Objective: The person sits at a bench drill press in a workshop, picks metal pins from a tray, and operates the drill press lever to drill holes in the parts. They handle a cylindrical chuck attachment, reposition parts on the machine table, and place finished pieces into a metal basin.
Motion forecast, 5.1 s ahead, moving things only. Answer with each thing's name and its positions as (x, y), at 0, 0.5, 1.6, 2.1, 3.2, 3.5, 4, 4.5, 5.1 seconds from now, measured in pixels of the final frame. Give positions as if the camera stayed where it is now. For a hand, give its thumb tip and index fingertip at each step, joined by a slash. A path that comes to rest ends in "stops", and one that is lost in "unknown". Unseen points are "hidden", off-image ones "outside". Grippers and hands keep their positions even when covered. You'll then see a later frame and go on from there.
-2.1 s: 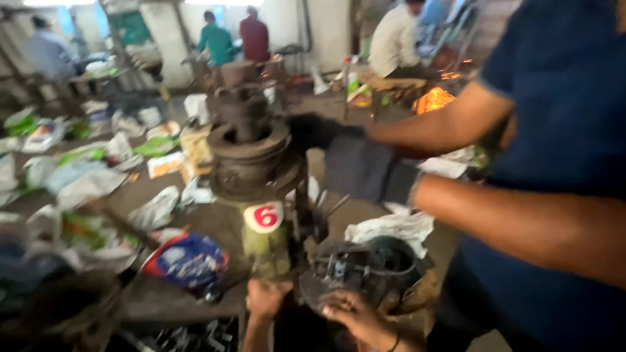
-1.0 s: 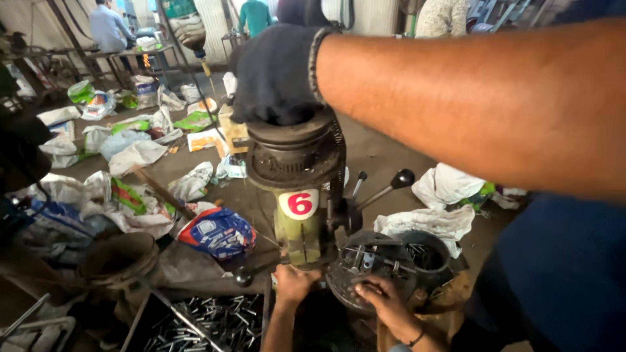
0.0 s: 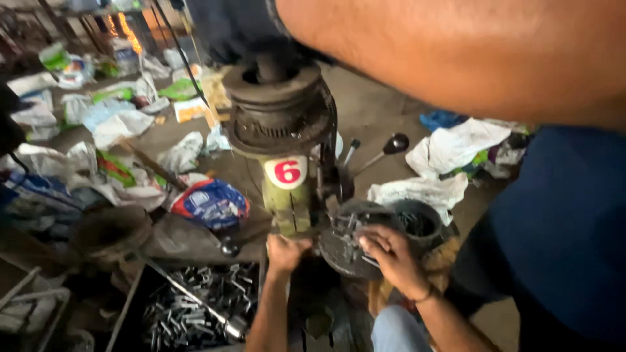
thin metal rod: (381, 229) (381, 229) (381, 229) (381, 229) (383, 225) (405, 231) (417, 256) (356, 238) (289, 218)
left hand: (310, 239)/(304, 228) (306, 238)/(297, 222) (302, 233)/(295, 219) (291, 234)/(286, 224) (308, 234)/(301, 222) (306, 234)/(301, 219) (343, 242)/(314, 214) (343, 298)/(332, 276) (287, 224)/(288, 220)
right hand: (364, 243)/(358, 235) (335, 209)/(331, 206) (322, 196)/(322, 199) (335, 240)/(339, 233) (400, 223)/(401, 223) (428, 238)/(425, 238) (463, 272)/(465, 270) (359, 285)/(350, 281) (423, 237)/(427, 224)

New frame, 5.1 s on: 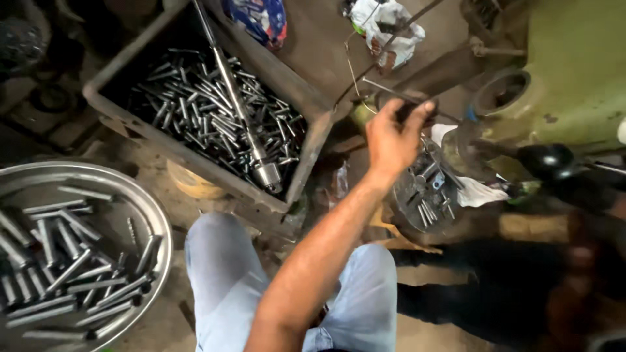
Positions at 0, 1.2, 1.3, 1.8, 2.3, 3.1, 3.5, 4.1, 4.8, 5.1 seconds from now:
thin metal rod: (396, 94) (427, 111) (429, 105) (425, 102) (401, 97) (433, 79) (414, 68) (429, 74) (444, 80) (448, 81)
flat steel bar: hidden hidden hidden hidden hidden hidden (483, 233) (624, 66) outside outside
left hand: (427, 106)/(422, 101) (446, 118)/(447, 112) (446, 112)/(448, 107) (444, 105)/(443, 110) (438, 107)/(438, 112) (442, 94)/(437, 89) (439, 89)/(433, 90) (457, 86)/(436, 88) (473, 91)/(458, 92) (477, 95)/(469, 101)
right hand: (553, 245)/(565, 237) (500, 206)/(499, 195) (497, 204)/(497, 193) (478, 212)/(480, 201) (468, 187)/(483, 176) (479, 182)/(483, 180) (479, 263)/(466, 254) outside outside outside

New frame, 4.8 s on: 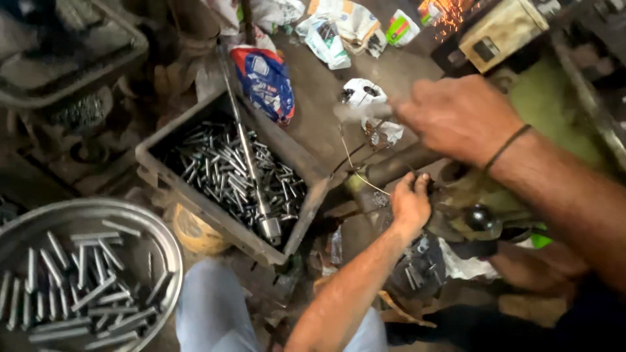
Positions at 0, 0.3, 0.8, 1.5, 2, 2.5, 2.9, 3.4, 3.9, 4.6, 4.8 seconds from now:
flat steel bar: (377, 110) (413, 99) (386, 118) (393, 92) (359, 117) (380, 140) (367, 111) (377, 121) (390, 103) (394, 145) (394, 104)
left hand: (423, 174)/(415, 173) (427, 177)/(423, 181) (427, 179)/(424, 184) (429, 179)/(426, 181) (428, 179)/(427, 181) (430, 180)/(430, 180) (430, 184)/(429, 190) (426, 181)/(426, 185) stops
right hand: (416, 122)/(406, 104) (434, 121)/(426, 101) (407, 117)/(399, 107) (431, 116)/(405, 94) (410, 125)/(387, 109) (410, 132)/(379, 128) (394, 119)/(372, 100) (412, 134)/(410, 116) (397, 130)/(395, 110) (420, 140)/(428, 135) (410, 136)/(406, 122)

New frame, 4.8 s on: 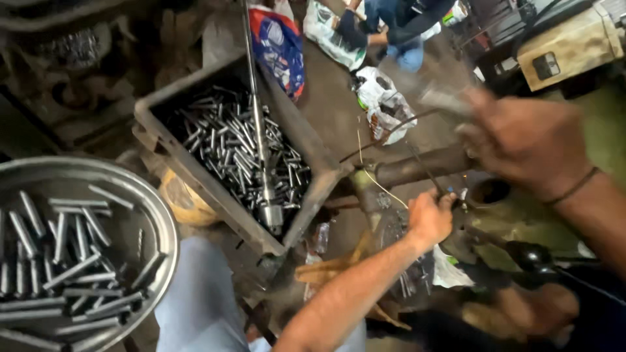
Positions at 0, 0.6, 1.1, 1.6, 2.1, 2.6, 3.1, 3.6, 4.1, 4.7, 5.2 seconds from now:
flat steel bar: (450, 103) (415, 106) (420, 108) (419, 124) (410, 141) (437, 84) (417, 123) (420, 108) (414, 152) (449, 124) (430, 146)
right hand: (461, 146)/(459, 128) (437, 136)/(459, 129) (456, 140)/(459, 113) (466, 141)/(455, 124) (465, 148)/(455, 130) (473, 155)/(469, 135) (457, 146)/(468, 128) (445, 127)/(450, 105) (455, 140)/(464, 133) (472, 130)/(478, 118) (465, 133)/(466, 127)

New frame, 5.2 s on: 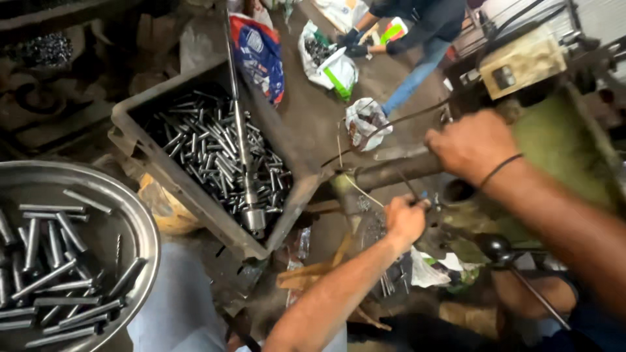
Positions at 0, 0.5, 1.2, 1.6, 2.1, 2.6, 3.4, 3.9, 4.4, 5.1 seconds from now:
thin metal rod: (410, 188) (394, 180) (369, 169) (369, 168) (374, 169) (377, 171) (377, 173) (370, 173) stops
flat steel bar: (411, 154) (513, 226) outside (411, 339) (421, 322) (434, 284) stops
drill press collar ring with stop rod: hidden hidden hidden (421, 251) (421, 251) (421, 251) (412, 247) stops
left hand: (428, 199)/(419, 198) (412, 180)/(394, 177) (396, 181)/(393, 176) (391, 180)/(391, 175) (395, 183)/(397, 179) (399, 183)/(399, 179) (397, 183)/(400, 181) (389, 185)/(396, 185) (385, 186)/(394, 187) (390, 181)/(394, 185)
right hand: (443, 142)/(443, 137) (561, 259)/(567, 233) outside outside/(401, 347) (407, 325)/(411, 325) (420, 290)/(428, 282) (421, 255)/(421, 241) (420, 257)/(420, 245) (412, 256)/(410, 246) (418, 259)/(415, 248)

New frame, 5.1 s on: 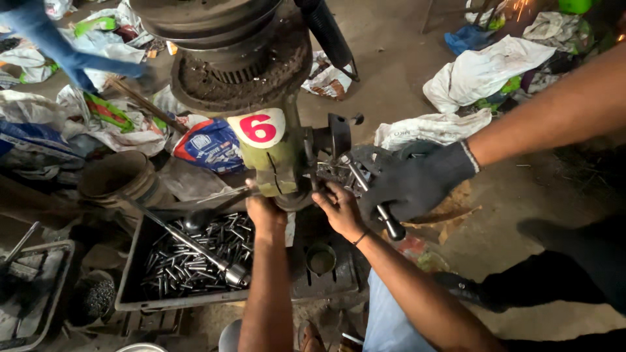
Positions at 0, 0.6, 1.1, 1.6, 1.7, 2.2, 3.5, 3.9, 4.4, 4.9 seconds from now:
thin metal rod: (229, 194) (174, 213) (171, 253) hidden hidden hidden hidden hidden hidden hidden
left hand: (246, 178)/(261, 169) (206, 221)/(210, 219) (188, 259)/(183, 265) (206, 261)/(199, 263) (215, 253)/(207, 253) (306, 212)/(291, 186) (313, 193)/(322, 160) (304, 170)/(301, 165) stops
right hand: (315, 195)/(315, 186) (317, 199)/(324, 187) (324, 206)/(331, 185) (329, 189)/(320, 191) (327, 190)/(319, 190) (318, 198)/(314, 198) (311, 199)/(308, 193) (306, 197)/(304, 201) (303, 200)/(304, 189) (306, 199)/(302, 196)

